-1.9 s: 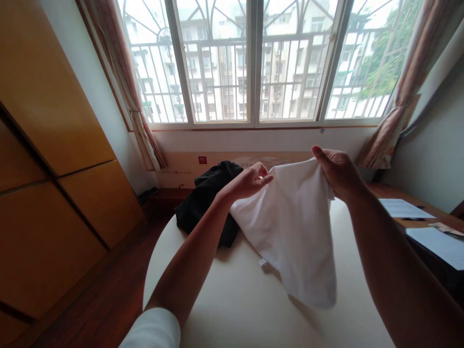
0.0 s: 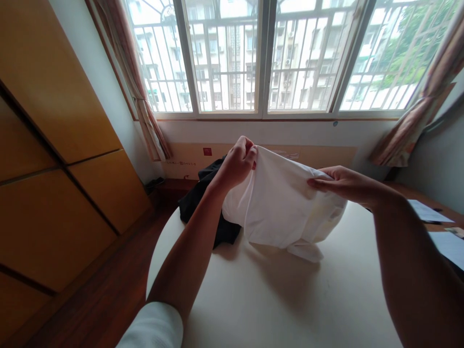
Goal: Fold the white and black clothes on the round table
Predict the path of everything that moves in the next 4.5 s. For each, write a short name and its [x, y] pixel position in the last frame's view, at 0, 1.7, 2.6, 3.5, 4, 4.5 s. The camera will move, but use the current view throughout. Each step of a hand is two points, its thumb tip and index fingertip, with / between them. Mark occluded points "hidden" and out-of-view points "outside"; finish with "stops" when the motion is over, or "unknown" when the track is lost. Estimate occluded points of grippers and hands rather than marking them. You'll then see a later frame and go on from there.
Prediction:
white shirt: [281, 200] [226, 179] [241, 199] [235, 190] [233, 192] [233, 194]
left hand: [255, 148]/[253, 153] [217, 87]/[219, 88] [244, 185]/[236, 170] [266, 218]/[268, 214] [275, 237]/[277, 233] [272, 240]/[274, 238]
right hand: [309, 184]/[305, 189] [288, 194]/[292, 198] [275, 229]/[278, 233] [278, 230]/[282, 236] [279, 228]/[283, 235] [278, 233]/[284, 242]

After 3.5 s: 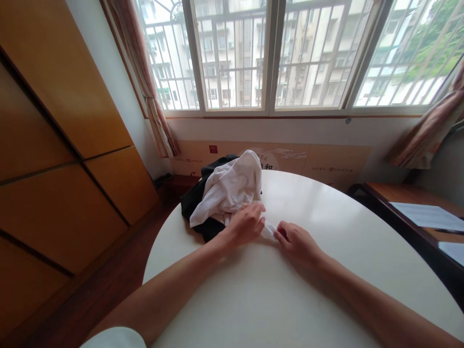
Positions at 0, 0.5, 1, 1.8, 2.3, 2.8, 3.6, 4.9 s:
left hand: [263, 219]/[266, 215] [271, 239]/[274, 235] [267, 242]/[270, 240] [263, 230]/[266, 221] [275, 286]/[275, 242] [276, 299]/[279, 244] stops
right hand: [275, 232]/[279, 239] [276, 230]/[280, 238] [275, 235]/[280, 244] [278, 236]/[275, 240] [277, 289]/[270, 248] [275, 289]/[269, 245] unknown

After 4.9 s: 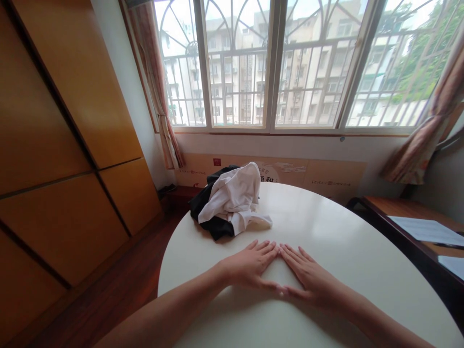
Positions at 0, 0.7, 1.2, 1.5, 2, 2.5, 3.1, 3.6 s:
white shirt: [236, 197] [241, 195] [257, 224] [259, 223] [280, 229] [282, 231] [279, 219] [284, 236]
left hand: [282, 293]/[283, 250] [242, 206]/[244, 206] [296, 225]/[292, 229] [284, 245]/[276, 235] [263, 215]/[251, 220] [268, 218]/[268, 215] [270, 210]/[270, 217] [266, 203]/[265, 203]
right hand: [281, 284]/[275, 252] [291, 258]/[311, 272] [301, 239]/[299, 225] [317, 226]/[314, 238] [336, 216]/[327, 222] [326, 220]/[328, 235] [346, 226]/[336, 218] [332, 224]/[324, 221]

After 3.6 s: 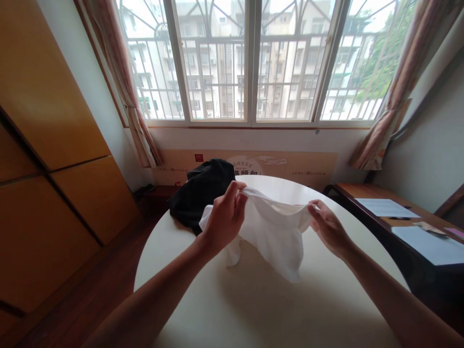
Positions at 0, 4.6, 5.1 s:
white shirt: [265, 224] [270, 215] [270, 215]
left hand: [245, 193]/[245, 193] [241, 223]/[244, 219] [242, 223]/[238, 229]
right hand: [308, 208]/[302, 207] [306, 209]/[308, 220] [303, 211]/[310, 216]

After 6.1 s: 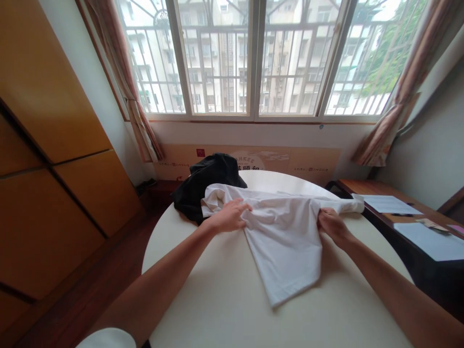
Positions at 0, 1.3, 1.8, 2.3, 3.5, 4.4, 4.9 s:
white shirt: [279, 232] [277, 247] [273, 259] [273, 254] [272, 238] [255, 226] [259, 223]
left hand: [242, 224]/[252, 211] [235, 213]/[241, 206] [243, 216]/[237, 222] [249, 212]/[251, 208] [218, 183]/[219, 181] [212, 169]/[211, 161] [247, 203]/[242, 194]
right hand: [309, 206]/[314, 220] [305, 209]/[316, 223] [298, 216]/[294, 213] [295, 214]/[294, 206] [291, 206]/[293, 197] stops

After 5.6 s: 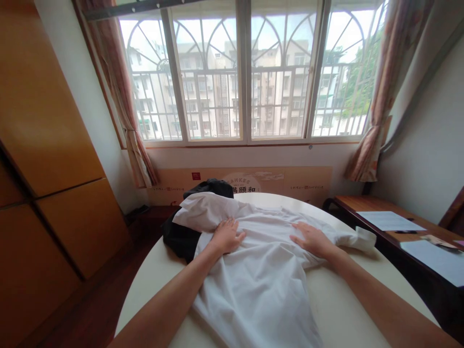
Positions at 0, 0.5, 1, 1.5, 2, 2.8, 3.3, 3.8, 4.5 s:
white shirt: [260, 259] [260, 259] [259, 259] [260, 260] [261, 267] [258, 246] [253, 242] [251, 238] [255, 236]
left hand: [244, 234]/[240, 223] [245, 235]/[238, 223] [245, 236]/[239, 222] [245, 236]/[240, 223] [247, 236]/[241, 224] [299, 316]/[298, 310] [261, 254]/[254, 252] [235, 222]/[236, 226] [239, 235]/[241, 241]
right hand: [292, 236]/[292, 226] [293, 229]/[294, 227] [300, 229]/[300, 225] [294, 234]/[294, 229] [292, 234]/[291, 223] [294, 233]/[291, 230] [280, 274]/[279, 260] [287, 236]/[288, 241] [299, 245]/[287, 227]

